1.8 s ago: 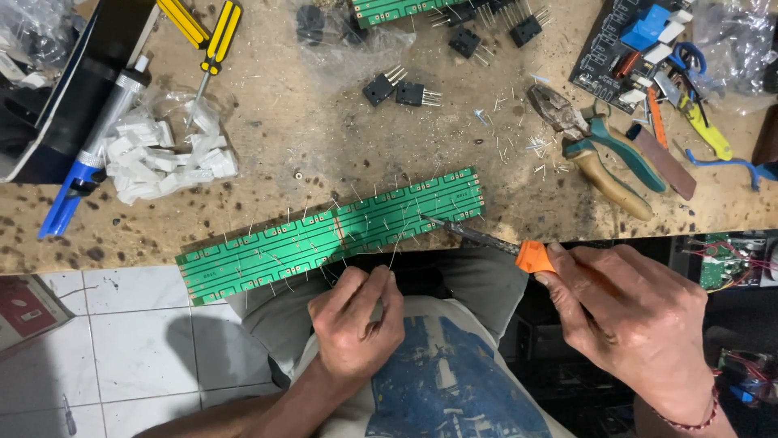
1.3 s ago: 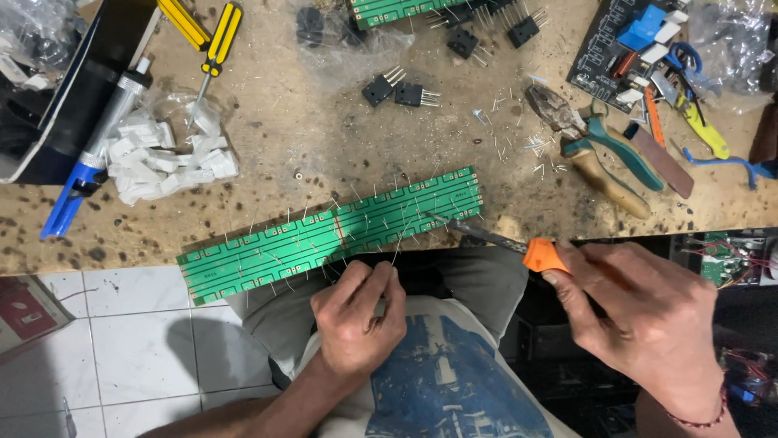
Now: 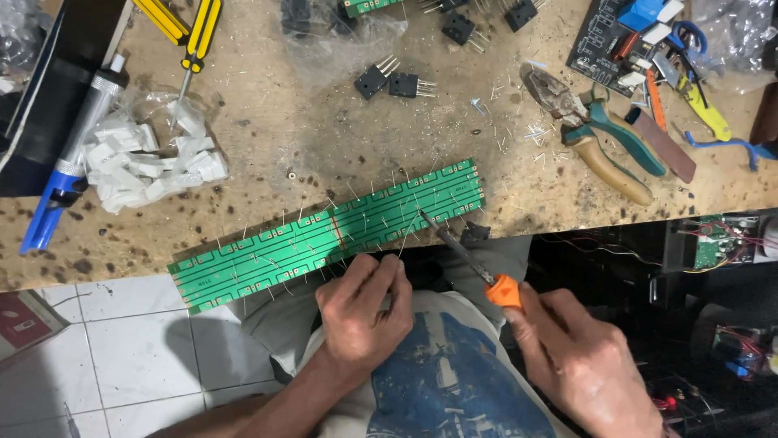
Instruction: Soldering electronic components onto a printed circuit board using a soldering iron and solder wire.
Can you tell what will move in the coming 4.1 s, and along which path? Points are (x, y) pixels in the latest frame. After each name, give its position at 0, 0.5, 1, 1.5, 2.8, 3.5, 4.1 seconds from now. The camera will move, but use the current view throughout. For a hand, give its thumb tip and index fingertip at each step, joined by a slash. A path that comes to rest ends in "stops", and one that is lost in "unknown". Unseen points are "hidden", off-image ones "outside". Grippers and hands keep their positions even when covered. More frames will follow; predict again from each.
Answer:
orange-handled soldering iron: (500, 288) (488, 300) (496, 294) (511, 290) (502, 288) stops
right hand: (513, 323)/(518, 285) (492, 331)/(505, 309) (505, 322)/(512, 308) (526, 321)/(529, 300) (514, 319)/(521, 304) stops

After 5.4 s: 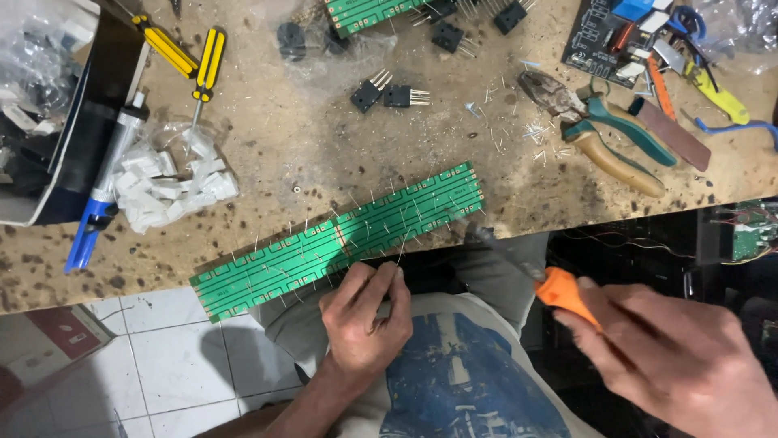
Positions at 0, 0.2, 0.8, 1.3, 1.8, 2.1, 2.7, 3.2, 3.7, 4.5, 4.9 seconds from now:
orange-handled soldering iron: (551, 285) (576, 271) (536, 259) (524, 255) (528, 255) (529, 253) (561, 248) (516, 198) (426, 192) (514, 178) (544, 208)
thin solder wire: (400, 254) (402, 257) (415, 242) (415, 239) (411, 243) (402, 247) (398, 255) (404, 261) (394, 250) (397, 246) (404, 230)
left hand: (396, 269)/(399, 271) (398, 273)/(402, 272) (406, 260)/(415, 266) (407, 259)/(414, 262) (401, 263)/(409, 268) (391, 268)/(402, 271) (392, 272)/(396, 271) (398, 278)/(401, 276) (388, 279)/(387, 248) (391, 269)/(395, 257) (397, 256)/(399, 247)
right hand: (569, 329)/(588, 303) (601, 318)/(587, 304) (557, 287)/(559, 256) (550, 288)/(547, 253) (551, 287)/(554, 254) (556, 292)/(557, 243) (582, 281)/(591, 247) (497, 229)/(500, 215) (439, 214)/(472, 226) (532, 203)/(519, 176) (576, 224)/(571, 196)

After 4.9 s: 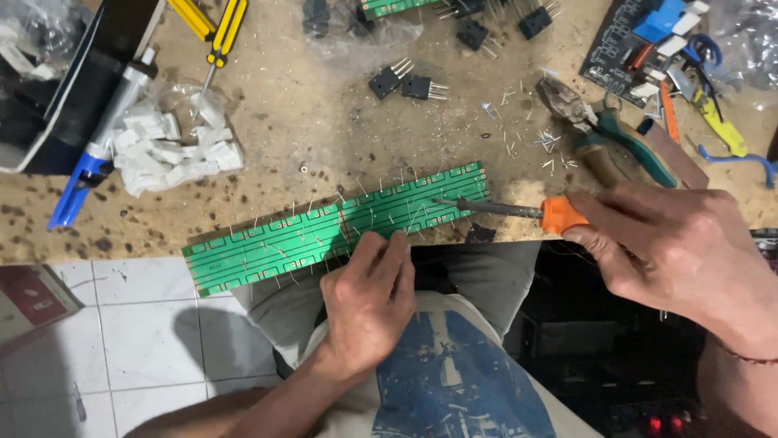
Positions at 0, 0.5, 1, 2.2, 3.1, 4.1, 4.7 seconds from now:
orange-handled soldering iron: (552, 215) (539, 208) (540, 207) (544, 206) (530, 217) (520, 176) (517, 171)
thin solder wire: (412, 223) (413, 221) (413, 221) (411, 267) (390, 235) (389, 224) (390, 223)
left hand: (403, 248)/(406, 239) (402, 250)/(407, 234) (401, 248)/(407, 236) (394, 293)/(394, 276) (372, 263)/(382, 248) (357, 255)/(383, 240) (361, 254)/(384, 239)
right hand: (582, 234)/(580, 206) (580, 221)/(564, 191) (578, 222)/(566, 195) (581, 212)/(577, 204) (555, 231)/(556, 215) (555, 179)/(542, 160) (547, 178)/(540, 158)

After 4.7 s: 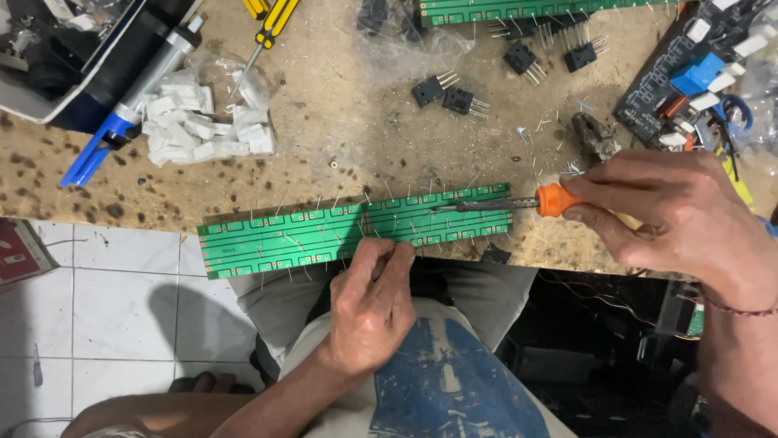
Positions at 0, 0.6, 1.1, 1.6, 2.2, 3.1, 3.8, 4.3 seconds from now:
orange-handled soldering iron: (546, 201) (547, 194) (546, 195) (549, 195) (548, 195) (547, 191) (568, 188) (565, 261)
thin solder wire: (417, 234) (419, 231) (419, 232) (413, 241) (420, 232) (424, 231) (418, 234) (430, 253)
left hand: (383, 260)/(409, 249) (386, 258)/(411, 249) (388, 254)/(412, 247) (378, 271)/(404, 257) (391, 257)/(414, 247) (389, 256)/(418, 248) (384, 258)/(409, 247) (413, 274)/(425, 265)
right hand: (576, 212)/(571, 191) (581, 202)/(573, 182) (586, 203)/(578, 186) (588, 202)/(583, 189) (583, 200)/(578, 189) (588, 190)/(584, 196) (608, 208)/(606, 177) (579, 281)/(587, 268)

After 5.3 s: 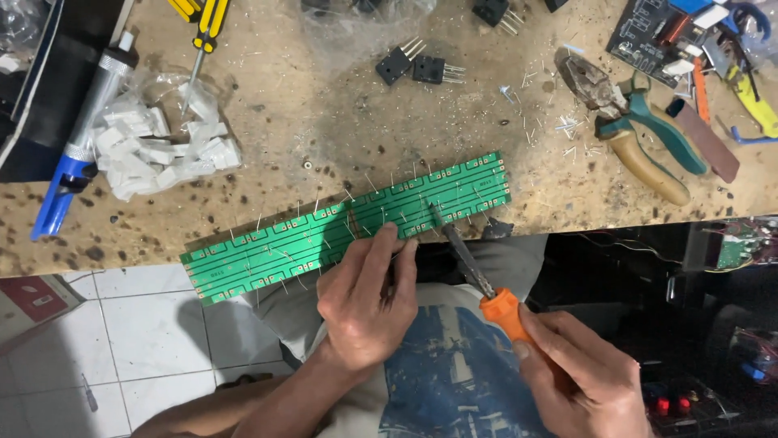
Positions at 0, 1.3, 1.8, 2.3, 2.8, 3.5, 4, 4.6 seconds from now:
orange-handled soldering iron: (497, 305) (480, 305) (479, 306) (479, 306) (479, 306) (508, 303) (543, 276) (539, 275)
thin solder wire: (416, 231) (418, 229) (419, 226) (421, 224) (423, 227) (389, 243) (429, 258) (427, 244)
left hand: (412, 240)/(396, 229) (417, 236)/(402, 225) (417, 232)/(404, 220) (420, 229)/(405, 219) (421, 236)/(408, 227) (388, 257)/(369, 247) (424, 273)/(420, 251) (416, 269)/(424, 251)
right hand: (520, 351)/(521, 308) (496, 352)/(498, 317) (494, 352)/(499, 312) (496, 354)/(500, 311) (493, 356)/(500, 309) (505, 349)/(525, 333) (563, 308)/(566, 281) (561, 308)/(567, 270)

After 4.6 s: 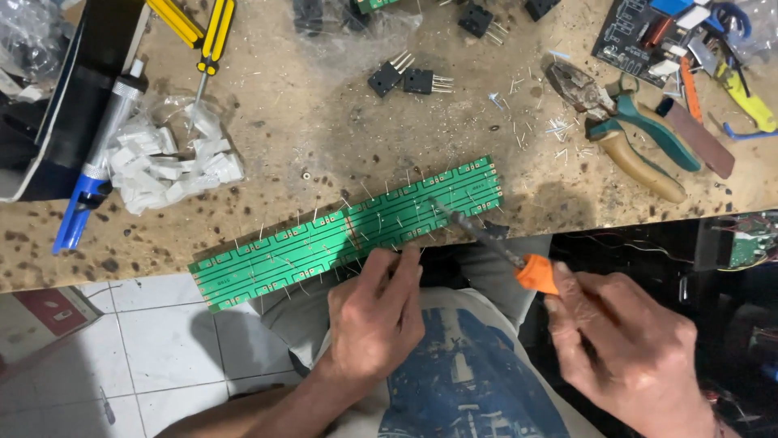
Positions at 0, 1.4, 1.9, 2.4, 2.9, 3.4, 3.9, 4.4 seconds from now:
orange-handled soldering iron: (532, 271) (543, 185) (538, 208) (532, 208) (530, 219) (582, 196) (431, 138) (400, 129)
thin solder wire: (423, 245) (402, 212) (403, 214) (402, 217) (405, 215) (404, 266) (431, 287) (385, 273)
left hand: (412, 269)/(420, 251) (402, 227)/(387, 210) (402, 225)/(387, 213) (401, 224)/(388, 213) (403, 222)/(389, 211) (398, 280)/(389, 268) (420, 306)/(423, 287) (383, 277)/(366, 243)
right hand: (554, 304)/(559, 266) (596, 206)/(579, 165) (581, 238)/(574, 192) (581, 241)/(564, 195) (575, 259)/(561, 206) (621, 228)/(627, 177) (423, 187)/(459, 168) (426, 180)/(442, 167)

